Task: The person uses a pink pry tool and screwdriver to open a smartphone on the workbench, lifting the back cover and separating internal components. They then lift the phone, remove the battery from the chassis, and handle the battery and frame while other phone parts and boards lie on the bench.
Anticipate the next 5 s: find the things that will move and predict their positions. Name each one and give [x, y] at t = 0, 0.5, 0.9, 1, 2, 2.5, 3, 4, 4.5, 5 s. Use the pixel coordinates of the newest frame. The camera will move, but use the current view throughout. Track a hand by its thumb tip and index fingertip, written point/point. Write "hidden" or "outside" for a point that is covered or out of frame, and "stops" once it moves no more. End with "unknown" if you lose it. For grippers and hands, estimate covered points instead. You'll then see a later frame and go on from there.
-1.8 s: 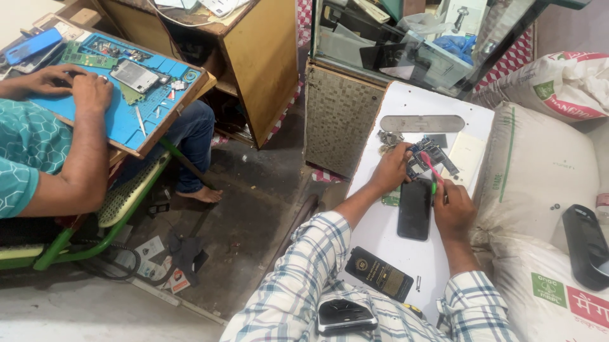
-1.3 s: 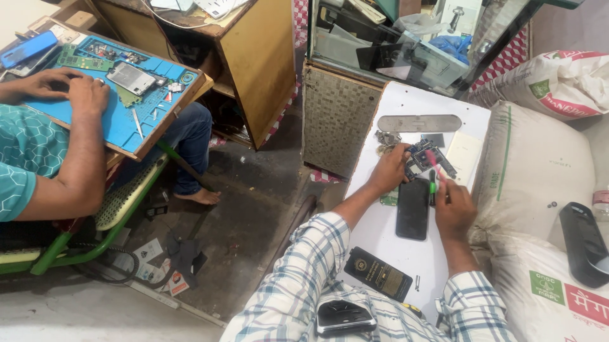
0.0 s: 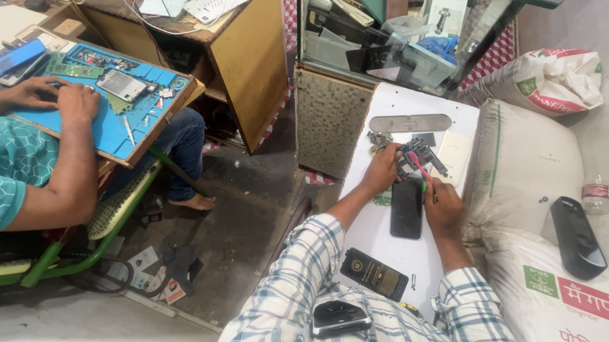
pink toothbrush: [422, 170] [422, 170] [437, 166] [427, 169] [424, 170] [431, 167] [434, 166] [433, 168] [426, 170] [422, 170]

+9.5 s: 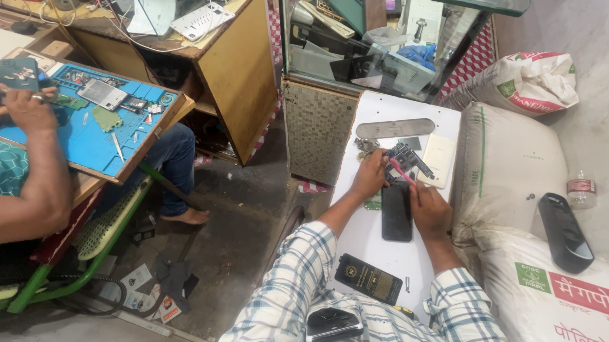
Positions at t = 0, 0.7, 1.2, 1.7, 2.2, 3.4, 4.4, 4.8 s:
pink toothbrush: [404, 175] [415, 171] [410, 174] [418, 171] [415, 172] [407, 175] [421, 172] [422, 170]
right hand: [413, 187]/[417, 183] [421, 184]/[423, 181] [416, 186]/[419, 182] [423, 184]/[425, 179] [421, 184]/[424, 181] [414, 188]/[417, 184] [425, 182]/[428, 178] [425, 182]/[429, 177]

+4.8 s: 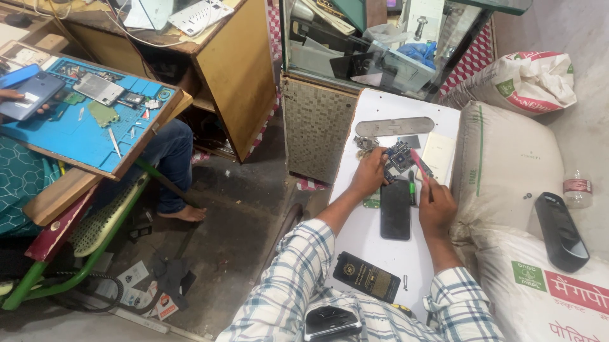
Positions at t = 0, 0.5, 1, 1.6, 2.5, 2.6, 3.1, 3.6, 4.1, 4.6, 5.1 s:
pink toothbrush: [421, 168] [409, 172] [419, 168] [421, 169] [411, 172] [419, 168] [408, 172] [419, 165] [425, 165] [421, 165] [416, 166]

